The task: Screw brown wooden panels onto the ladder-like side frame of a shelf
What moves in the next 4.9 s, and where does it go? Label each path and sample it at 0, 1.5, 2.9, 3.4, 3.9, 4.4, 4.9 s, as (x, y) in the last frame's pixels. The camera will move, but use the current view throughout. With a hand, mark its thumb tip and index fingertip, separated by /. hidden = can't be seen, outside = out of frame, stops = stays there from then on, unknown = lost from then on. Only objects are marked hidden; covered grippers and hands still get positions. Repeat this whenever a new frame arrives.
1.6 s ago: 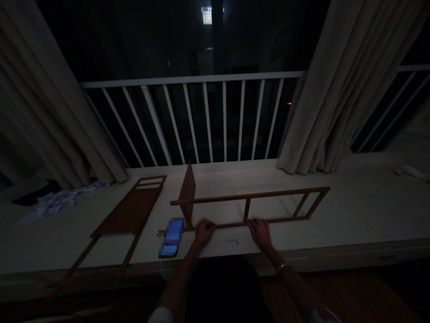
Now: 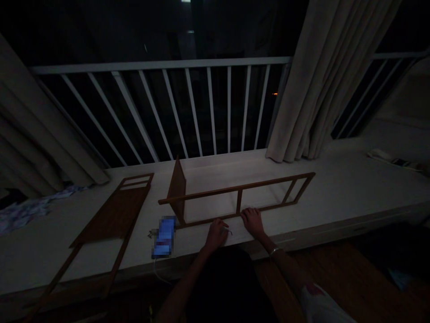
wooden ladder-like shelf frame with attached panel: (239, 200) (239, 200) (239, 200) (239, 200) (239, 200) (239, 200) (238, 214)
small metal hex key: (228, 231) (192, 235) hidden (189, 258) (187, 252) (186, 246) (186, 246)
left hand: (227, 232)/(229, 228) (192, 234)/(194, 232) (179, 253)/(179, 252) (183, 256)/(184, 255) (183, 255)/(185, 254) (174, 245)/(178, 237) (178, 246)/(182, 241)
right hand: (244, 215)/(243, 214) (244, 216)/(242, 214) (250, 227)/(249, 225) (219, 256)/(214, 251) (186, 258)/(184, 255) (185, 248)/(185, 248) (186, 246)/(186, 247)

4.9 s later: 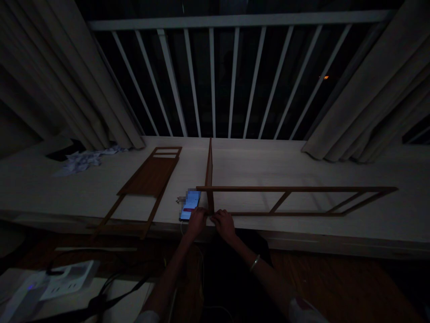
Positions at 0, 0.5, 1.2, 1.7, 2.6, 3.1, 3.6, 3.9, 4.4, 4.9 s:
right hand: (214, 218)/(213, 220) (213, 224)/(211, 224) (214, 224)/(213, 223) (216, 226)/(212, 225) stops

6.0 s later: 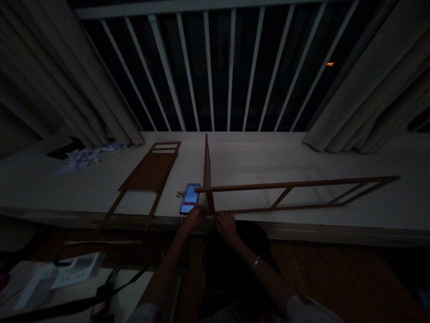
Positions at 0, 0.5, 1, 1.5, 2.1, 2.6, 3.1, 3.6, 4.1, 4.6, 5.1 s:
small metal hex key: (210, 216) (211, 225) (209, 226) (209, 222) stops
right hand: (217, 221)/(213, 219) (214, 227)/(213, 226) (209, 228)/(207, 228) (210, 226)/(208, 226) (212, 222)/(207, 227) stops

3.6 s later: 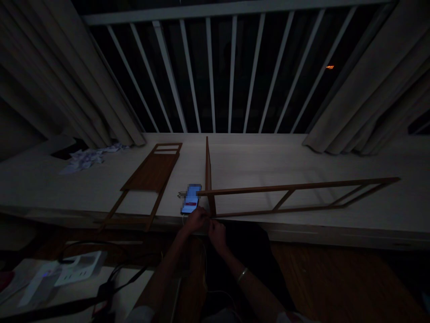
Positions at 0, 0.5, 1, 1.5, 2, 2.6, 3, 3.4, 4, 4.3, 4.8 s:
right hand: (211, 222)/(209, 224) (212, 221)/(208, 224) (212, 222)/(209, 224) (211, 222)/(211, 225) (212, 221)/(210, 223) (212, 221)/(210, 224) (213, 220)/(208, 224) (213, 220)/(208, 223) (210, 226)/(207, 228) (212, 241)/(209, 247) (259, 237)/(254, 239)

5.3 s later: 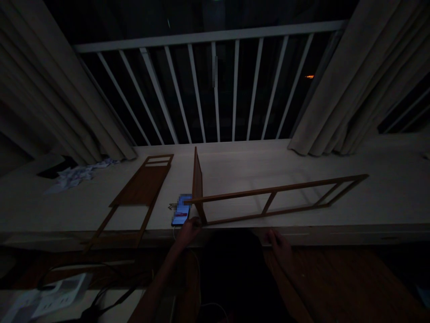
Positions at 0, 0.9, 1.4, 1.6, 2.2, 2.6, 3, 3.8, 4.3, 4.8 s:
left hand: (200, 227)/(201, 220) (189, 204)/(189, 200) (187, 203)/(187, 200) (186, 203)/(187, 200) (186, 202)/(189, 200) (187, 202)/(189, 200) (187, 202)/(189, 200) (188, 203)/(190, 201) (188, 202)/(189, 200) (190, 198)/(191, 196)
right hand: (272, 234)/(267, 235) (199, 212)/(196, 221) (191, 207)/(188, 217) (190, 207)/(187, 215) (190, 205)/(186, 214) (190, 206)/(188, 212) (192, 205)/(187, 213) (192, 206)/(191, 211) (196, 224)/(195, 229) (264, 221)/(259, 219)

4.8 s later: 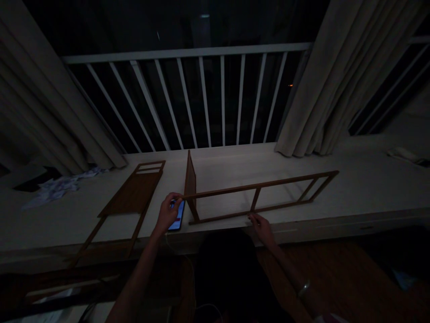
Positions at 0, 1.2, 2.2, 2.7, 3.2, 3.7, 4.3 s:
wooden ladder-like shelf frame with attached panel: (255, 199) (247, 191) stops
small metal hex key: hidden hidden (222, 220) (211, 216) (191, 214) stops
left hand: (182, 200)/(183, 198) (179, 185)/(176, 180) (218, 221)/(220, 221) (208, 221)/(210, 221) (186, 219)/(188, 218) stops
right hand: (252, 217)/(248, 217) (248, 198)/(245, 198) (225, 216)/(223, 218) (226, 215)/(225, 215) (251, 212)/(249, 211) (254, 211)/(252, 210) (254, 211)/(252, 209)

